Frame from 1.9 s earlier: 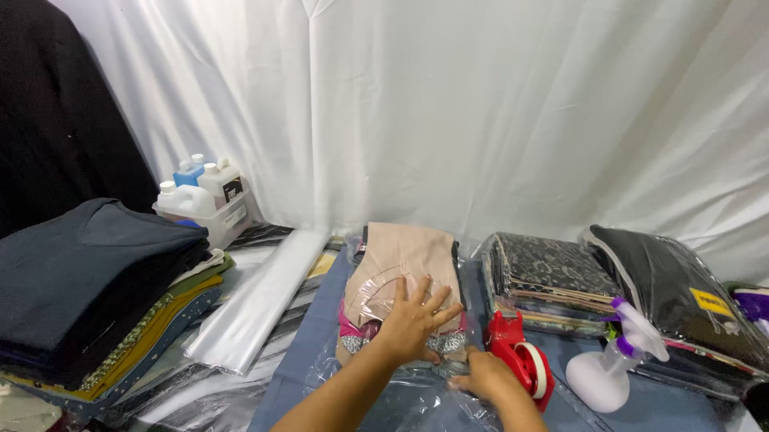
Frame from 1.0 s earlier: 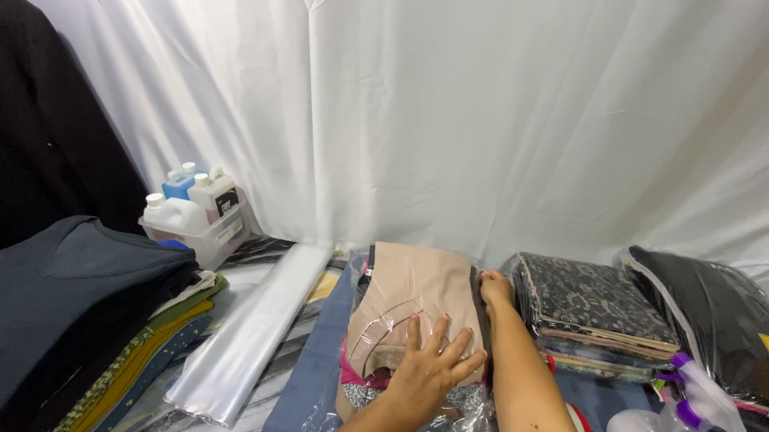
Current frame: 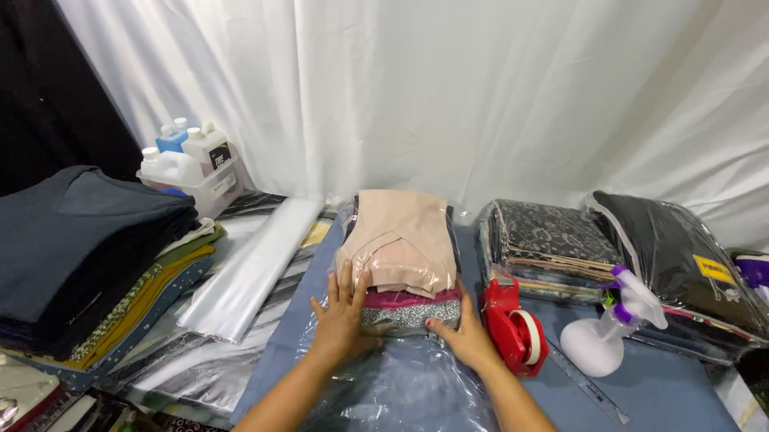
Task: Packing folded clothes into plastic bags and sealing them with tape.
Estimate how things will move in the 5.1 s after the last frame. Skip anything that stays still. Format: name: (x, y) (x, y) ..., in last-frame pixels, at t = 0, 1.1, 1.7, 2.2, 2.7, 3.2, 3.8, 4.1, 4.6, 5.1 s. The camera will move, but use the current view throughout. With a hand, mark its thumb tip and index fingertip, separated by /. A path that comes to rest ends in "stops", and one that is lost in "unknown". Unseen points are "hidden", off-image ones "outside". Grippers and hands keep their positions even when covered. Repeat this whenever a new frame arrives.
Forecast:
clear plastic bag of folded clothes: (400, 276) (396, 295) (396, 295) (393, 295) (398, 299) (398, 288) stops
left hand: (378, 351)/(365, 268) (339, 431)/(341, 418) (276, 425)/(279, 416) outside (419, 355)/(424, 305) (431, 322)/(437, 302) (431, 316)/(438, 299) (436, 310)/(439, 300) (431, 324)/(444, 311) (431, 346)/(437, 328)
right hand: (431, 319)/(458, 280) (473, 423)/(469, 415) outside/(508, 421) (506, 407)/(509, 403) outside (456, 358)/(457, 330) (458, 331)/(464, 316) (462, 325)/(468, 310) (460, 349)/(451, 330) (457, 352)/(455, 328)

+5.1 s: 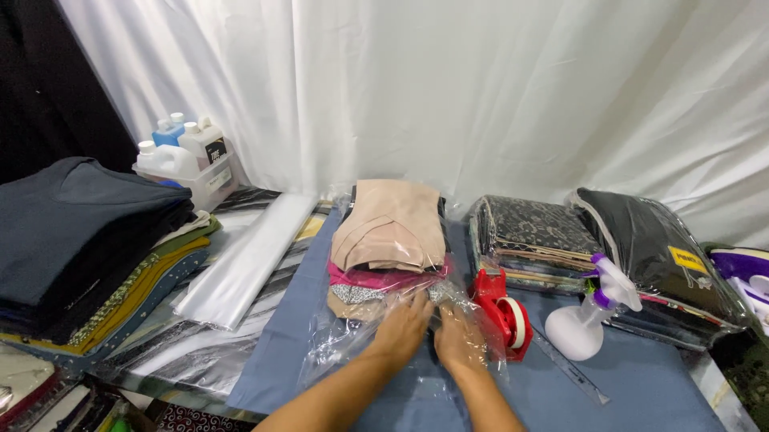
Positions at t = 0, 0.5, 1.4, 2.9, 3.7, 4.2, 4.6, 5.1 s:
left hand: (420, 322)/(425, 306) (380, 346)/(398, 322) (358, 323)/(327, 298) (402, 391)/(407, 343) (326, 271)/(316, 264) (325, 279)/(322, 285) (333, 270)/(328, 272) (405, 244)/(405, 212)
right hand: (444, 327)/(442, 306) (461, 340)/(479, 313) (417, 319)/(462, 294) (453, 301)/(461, 291) (373, 289)/(383, 241) (395, 284)/(401, 251) (382, 326)/(373, 290) (401, 315)/(397, 294)

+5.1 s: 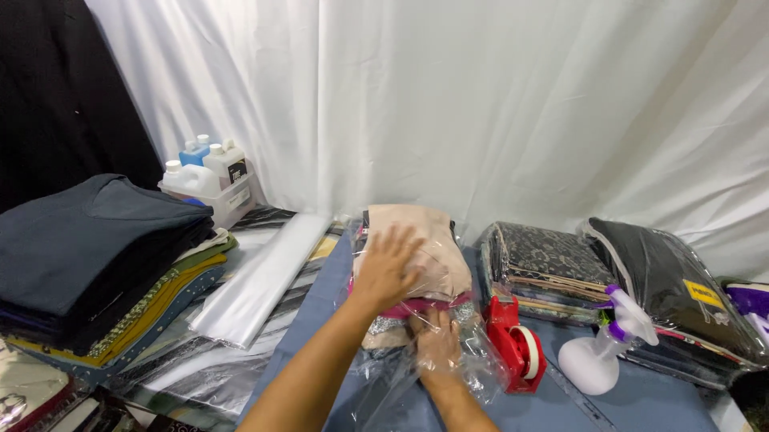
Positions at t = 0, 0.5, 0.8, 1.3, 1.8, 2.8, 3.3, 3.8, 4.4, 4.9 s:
left hand: (422, 269)/(422, 238) (438, 313)/(455, 280) (436, 332)/(449, 281) (416, 333)/(439, 279) (419, 334)/(436, 283) (416, 369)/(432, 309) (393, 393)/(404, 328) (335, 374)/(316, 338) (313, 400)/(299, 408) (403, 382)/(389, 384)
right hand: (415, 341)/(411, 320) (415, 333)/(422, 313) (443, 379)/(454, 350) (467, 357)/(462, 365) (462, 366)/(471, 366) (442, 341)/(435, 327) (408, 381)/(400, 346) outside/(400, 409) (380, 411)/(351, 382) (375, 428)/(363, 404)

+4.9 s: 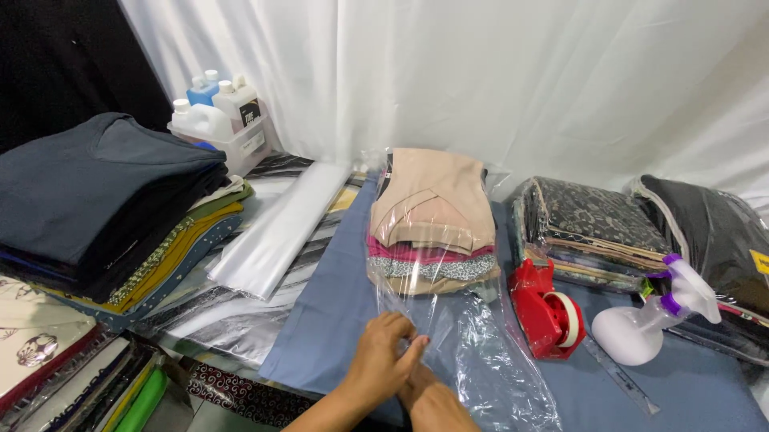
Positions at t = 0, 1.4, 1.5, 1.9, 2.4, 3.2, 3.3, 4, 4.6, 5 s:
clear plastic ruler: (622, 379) (622, 379) (622, 379) (622, 379) (622, 379) (622, 379) (622, 379) (622, 379) (622, 379) (614, 366)
left hand: (425, 341)/(410, 341) (424, 361)/(475, 317) (422, 362)/(475, 319) (422, 364)/(476, 320) (435, 338)/(471, 312) (414, 343)/(425, 317) (416, 343)/(428, 318) (414, 348)/(425, 339) (415, 355)/(426, 350) (414, 358)/(425, 351)
right hand: (392, 376)/(380, 353) (464, 364)/(462, 338) (483, 360)/(489, 331) (499, 379)/(523, 385) (432, 371)/(439, 368) (410, 377)/(412, 362) (411, 377)/(412, 361) (513, 357)/(518, 357) (572, 361)/(599, 359) (576, 366)/(597, 355)

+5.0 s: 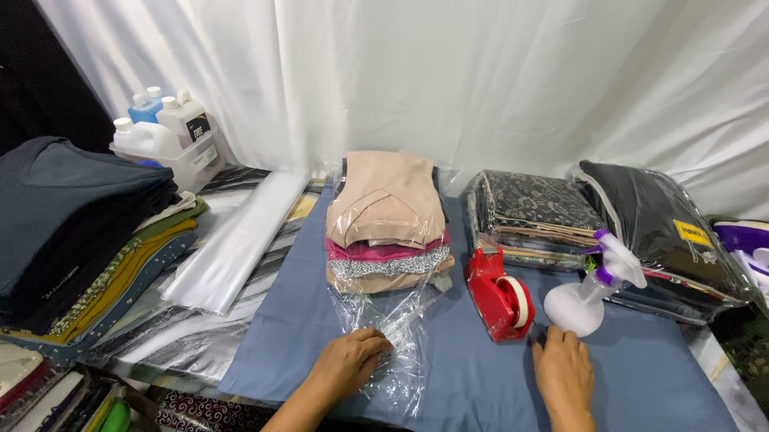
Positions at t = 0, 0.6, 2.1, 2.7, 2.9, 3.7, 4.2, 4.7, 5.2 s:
red tape dispenser: (500, 296) (500, 296) (492, 304) (498, 298) (503, 294) (514, 296) (520, 290) stops
clear plastic ruler: (562, 340) (551, 334) (512, 263) (435, 298) (438, 310) (548, 261) (554, 257) (401, 311) (378, 333)
right hand: (534, 345)/(552, 332) (565, 363)/(582, 348) (535, 307)/(534, 266) (460, 312)/(457, 289) (484, 324)/(471, 309) (518, 320)/(569, 301) (525, 314)/(566, 297) (440, 330)/(442, 305) (423, 366)/(418, 342)

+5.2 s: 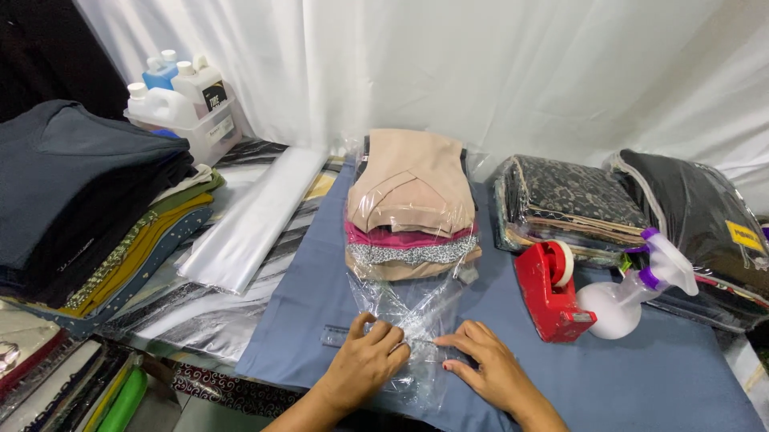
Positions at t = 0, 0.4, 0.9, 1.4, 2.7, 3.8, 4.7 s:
clear plastic ruler: (412, 346) (413, 351) (411, 351) (410, 353) (405, 334) (404, 300) (406, 288)
left hand: (401, 357)/(397, 353) (367, 377)/(388, 361) (381, 363)/(377, 356) (384, 349)/(382, 343) (367, 349)/(372, 321) (349, 296)/(353, 292) (353, 292)/(351, 285)
right hand: (443, 366)/(439, 341) (445, 373)/(435, 344) (435, 397)/(431, 358) (437, 350)/(445, 336) (447, 355)/(447, 331) (467, 317)/(457, 301) (474, 310)/(460, 289)

